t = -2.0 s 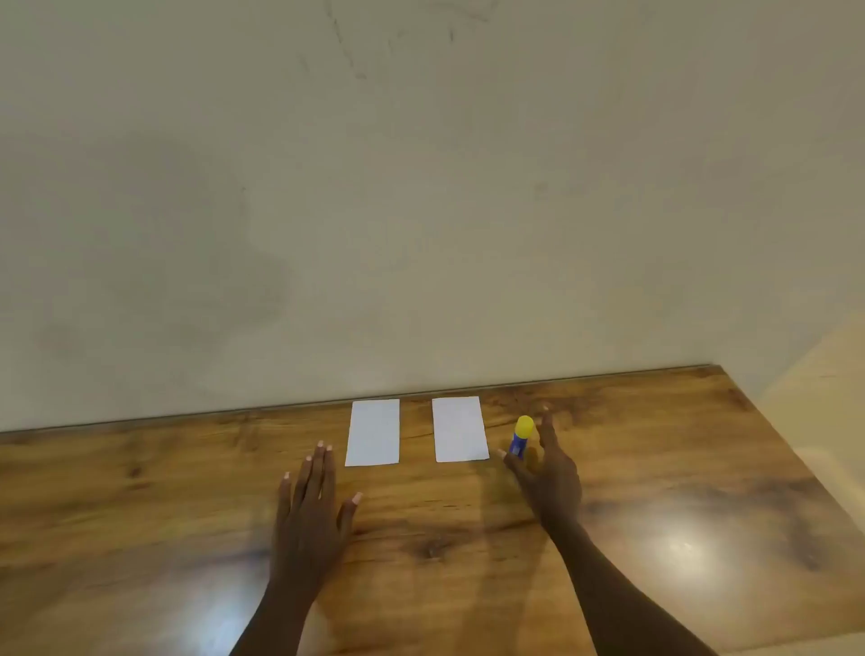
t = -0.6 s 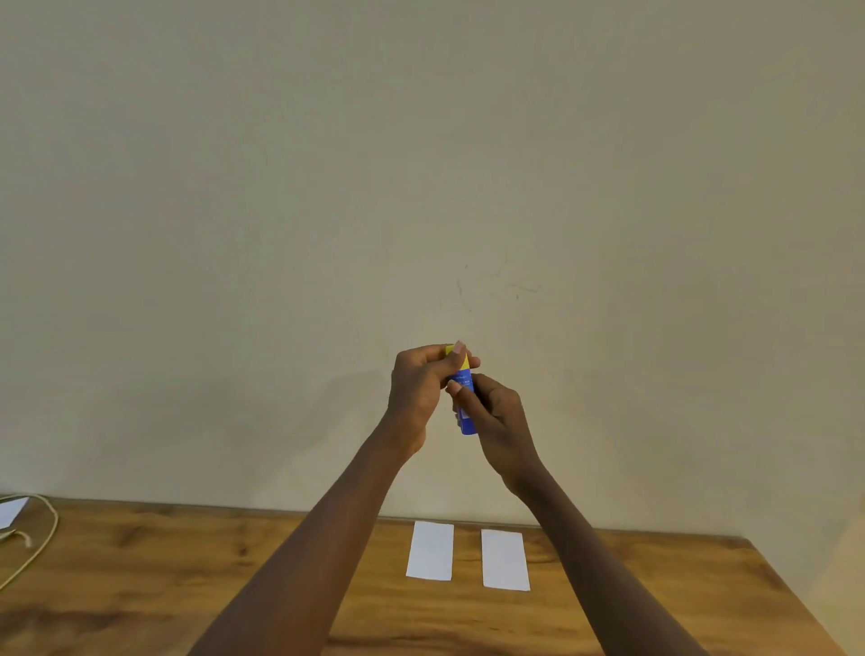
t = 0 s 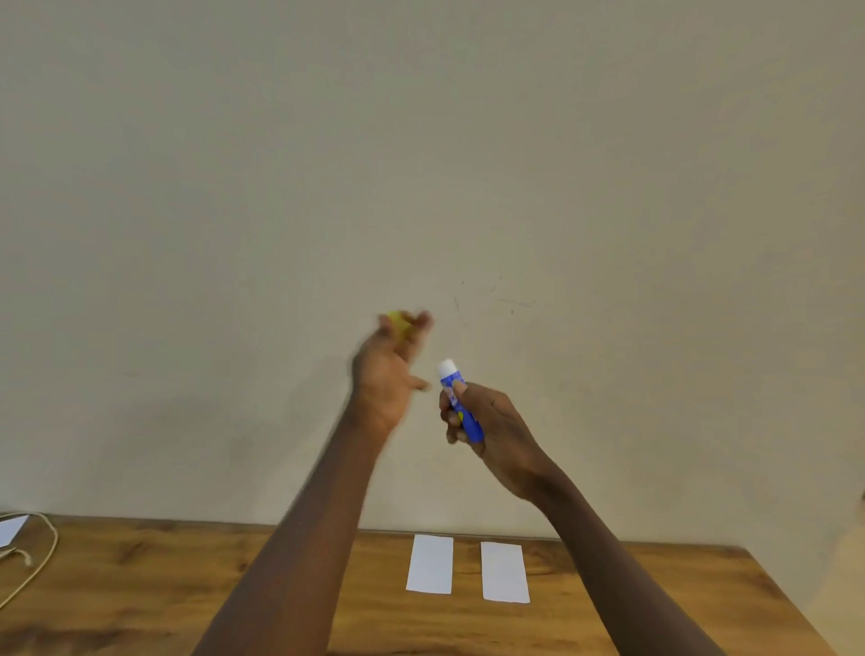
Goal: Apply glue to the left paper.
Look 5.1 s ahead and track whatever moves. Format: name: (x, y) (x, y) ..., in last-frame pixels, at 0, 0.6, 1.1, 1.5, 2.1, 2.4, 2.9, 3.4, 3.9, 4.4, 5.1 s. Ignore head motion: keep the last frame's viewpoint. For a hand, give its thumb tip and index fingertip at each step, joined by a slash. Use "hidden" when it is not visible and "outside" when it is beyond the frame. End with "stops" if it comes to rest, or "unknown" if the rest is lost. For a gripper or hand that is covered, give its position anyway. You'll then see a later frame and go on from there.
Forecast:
blue glue stick: (459, 402) (470, 376) (466, 380) (472, 369) (476, 363) (481, 363) (484, 365) (485, 361) (491, 359) (487, 365) (488, 370)
yellow glue stick cap: (400, 325) (425, 357) (416, 359) (422, 352) (429, 347) (435, 346) (439, 349) (440, 348) (445, 347) (445, 350) (445, 356)
left hand: (396, 313)/(417, 318) (470, 356)/(453, 364) (460, 358)/(433, 374) (460, 348)/(437, 369) (467, 342)/(449, 362) (471, 342)/(451, 361) (476, 345)/(457, 365) (476, 342)/(459, 362) (482, 343)/(464, 363) stops
right hand: (452, 386)/(440, 411) (461, 394)/(460, 385) (483, 389)/(448, 409) (489, 386)/(455, 401) (478, 387)/(464, 385) (492, 385)/(470, 384) (497, 386)/(466, 393) (488, 385)/(472, 387) (486, 391)/(473, 387) (497, 389)/(474, 392) (506, 389)/(474, 399)

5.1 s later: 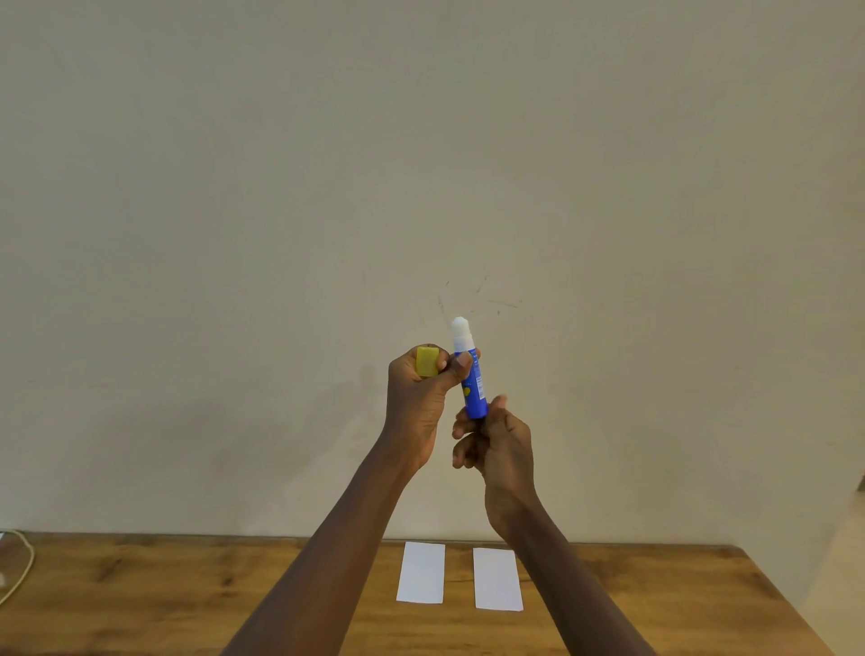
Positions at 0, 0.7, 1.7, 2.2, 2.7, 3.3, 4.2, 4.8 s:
blue glue stick: (470, 376) (463, 416) (432, 571) (439, 597) (422, 599) (435, 597) (451, 614) (438, 596)
yellow glue stick cap: (427, 361) (424, 403) (384, 578) (383, 630) (390, 630) stops
white paper rectangle: (422, 572) (422, 572) (421, 584) (430, 625) stops
left hand: (460, 353)/(443, 375) (459, 399)/(444, 416) (406, 578)/(390, 579) (418, 633)/(371, 599) (417, 635)/(385, 597) (418, 634)/(386, 600) stops
right hand: (490, 395)/(457, 406) (471, 431)/(454, 433) (411, 598)/(431, 573) (425, 607)/(436, 589) (412, 599)/(414, 587) (421, 599)/(429, 598) (431, 636)/(440, 603) (433, 624)/(424, 594)

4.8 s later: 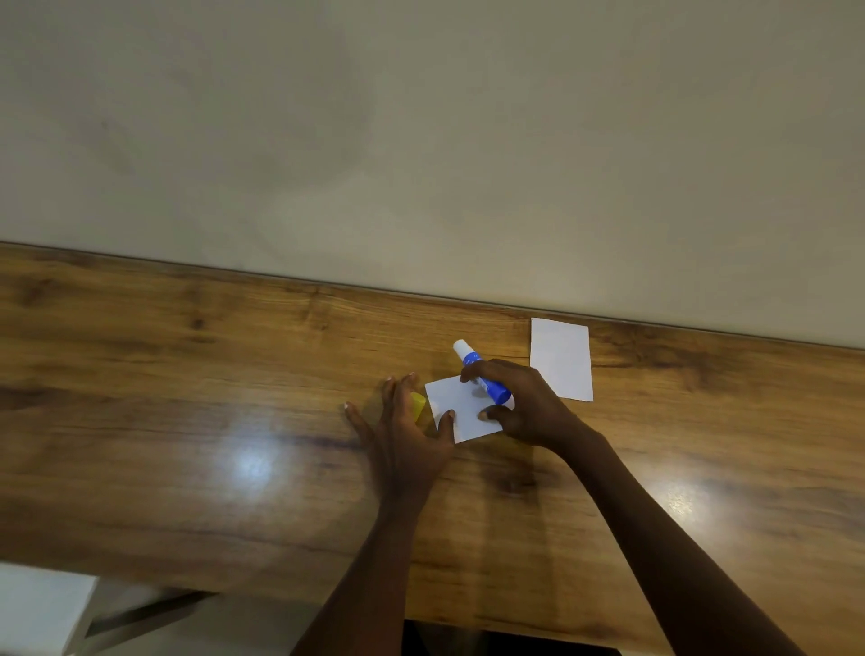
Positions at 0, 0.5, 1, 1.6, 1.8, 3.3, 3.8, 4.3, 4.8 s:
blue glue stick: (482, 375) (494, 375) (471, 380) (539, 377) (534, 394) (461, 379) (517, 373) (481, 413) (473, 380)
right hand: (474, 405)/(464, 370) (471, 378)/(486, 371) (451, 386)/(463, 372) (516, 380)/(530, 370) (509, 387)/(532, 380) (441, 377)/(447, 373) (496, 366)/(506, 366) (463, 439)/(464, 395) (487, 411)/(451, 381)

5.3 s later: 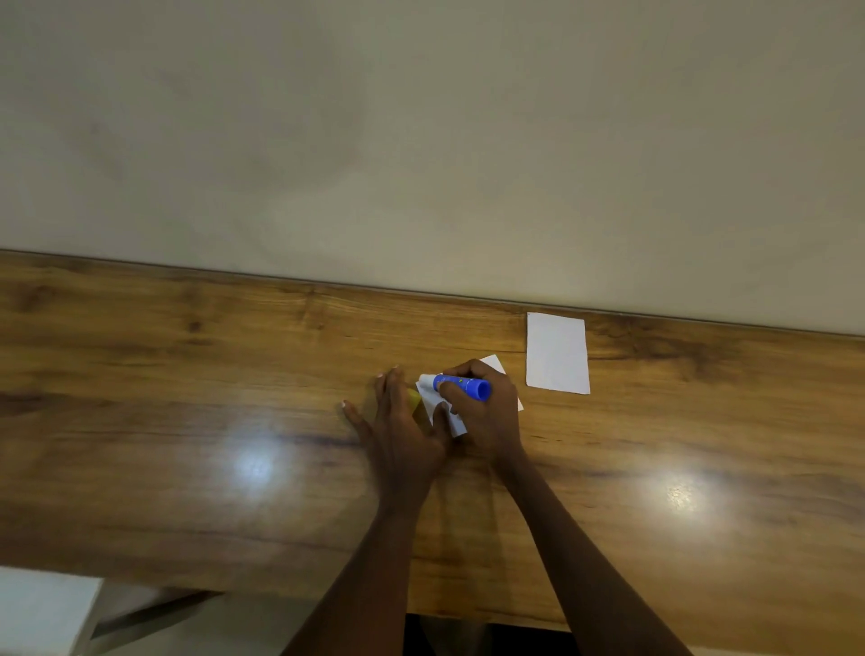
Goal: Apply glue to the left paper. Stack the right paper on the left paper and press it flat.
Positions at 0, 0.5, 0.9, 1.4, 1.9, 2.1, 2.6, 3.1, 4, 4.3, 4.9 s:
blue glue stick: (458, 387) (509, 381) (543, 382) (527, 379) (508, 390) (501, 386) (716, 400) (755, 444) (747, 448) stops
yellow glue stick cap: (414, 399) (415, 400) (415, 400) (414, 400) (406, 402) (400, 403) (589, 402) (662, 434) stops
white paper rectangle: (557, 353) (557, 353) (557, 353) (557, 353) (557, 353) (557, 353) (557, 353) (557, 353) (557, 353) (552, 350) (539, 374)
left hand: (439, 402)/(400, 367) (438, 402)/(397, 366) (438, 402)/(398, 367) (439, 403)/(400, 368) (434, 399)/(398, 370) (417, 390)/(396, 372) (607, 403)/(596, 382) (669, 430)/(658, 390) (526, 350)/(518, 320) (546, 363)/(526, 332) (399, 422)/(401, 399)
right hand: (441, 382)/(448, 378) (492, 375)/(502, 375) (530, 369)/(540, 358) (500, 375)/(517, 355) (485, 415)/(490, 372) (476, 418)/(483, 368) (680, 402)/(727, 374) (707, 446)/(791, 412) (578, 360)/(598, 344) (555, 350)/(591, 349) (541, 355)/(542, 343)

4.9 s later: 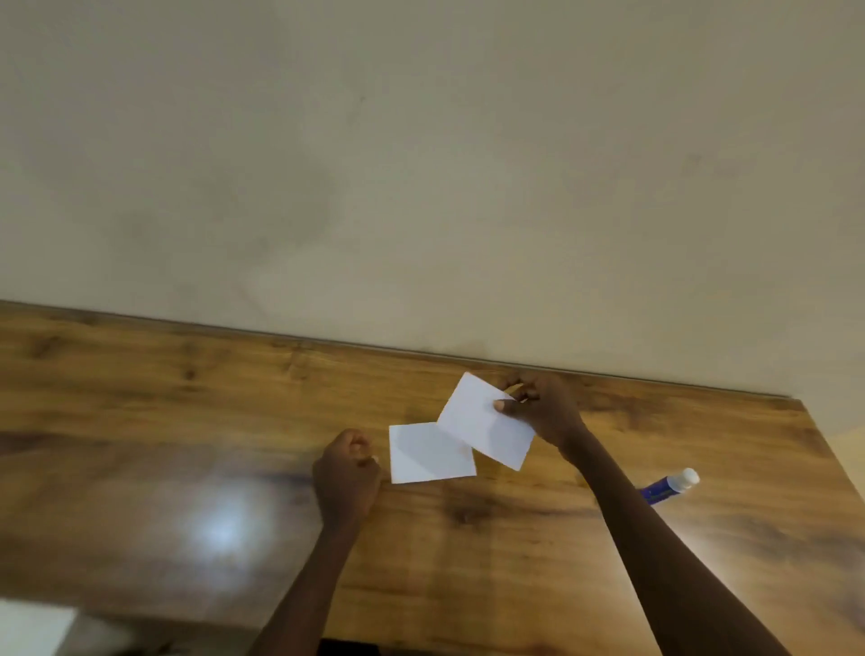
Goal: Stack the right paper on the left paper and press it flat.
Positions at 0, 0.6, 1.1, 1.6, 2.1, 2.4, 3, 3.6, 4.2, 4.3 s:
white paper rectangle: (489, 421) (452, 449) (440, 446) (439, 444) (440, 441) (440, 445) (442, 445) (437, 449) (456, 430) (463, 414)
left hand: (367, 463)/(370, 442) (387, 471)/(389, 442) (399, 461)/(389, 439) (400, 460)/(388, 435) (421, 455)/(406, 418) (413, 465)/(407, 421) (406, 458)/(401, 421) (402, 454)/(399, 418) (389, 454)/(394, 405) (391, 452)/(390, 403)
right hand: (491, 404)/(492, 394) (452, 423)/(448, 418) (440, 421)/(439, 415) (436, 418)/(438, 409) (416, 454)/(419, 417) (472, 446)/(479, 422) (410, 493)/(415, 466) (441, 447)/(453, 408) (478, 423)/(476, 427) (482, 418)/(479, 424)

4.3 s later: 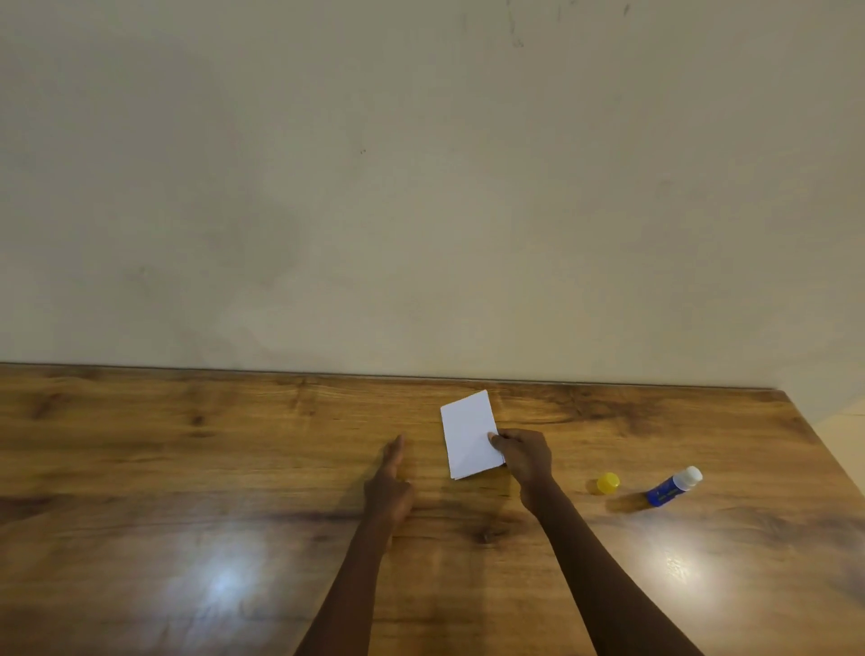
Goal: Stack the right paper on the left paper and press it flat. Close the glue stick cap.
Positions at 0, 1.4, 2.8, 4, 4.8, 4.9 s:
blue glue stick: (673, 487) (665, 488) (668, 136) (729, 105) (727, 115) (740, 103)
yellow glue stick cap: (607, 483) (601, 481) (581, 97) hidden hidden hidden
white paper rectangle: (472, 434) (478, 451) stops
left hand: (406, 479)/(400, 430) (618, 489)/(605, 457) (707, 39)/(689, 74) (752, 8)/(805, 24) outside/(779, 30) outside/(786, 22)
right hand: (491, 436)/(488, 442) (638, 495)/(658, 473) (674, 186)/(604, 267) (689, 202)/(651, 192) (723, 181)/(643, 200) (715, 189)/(674, 174)

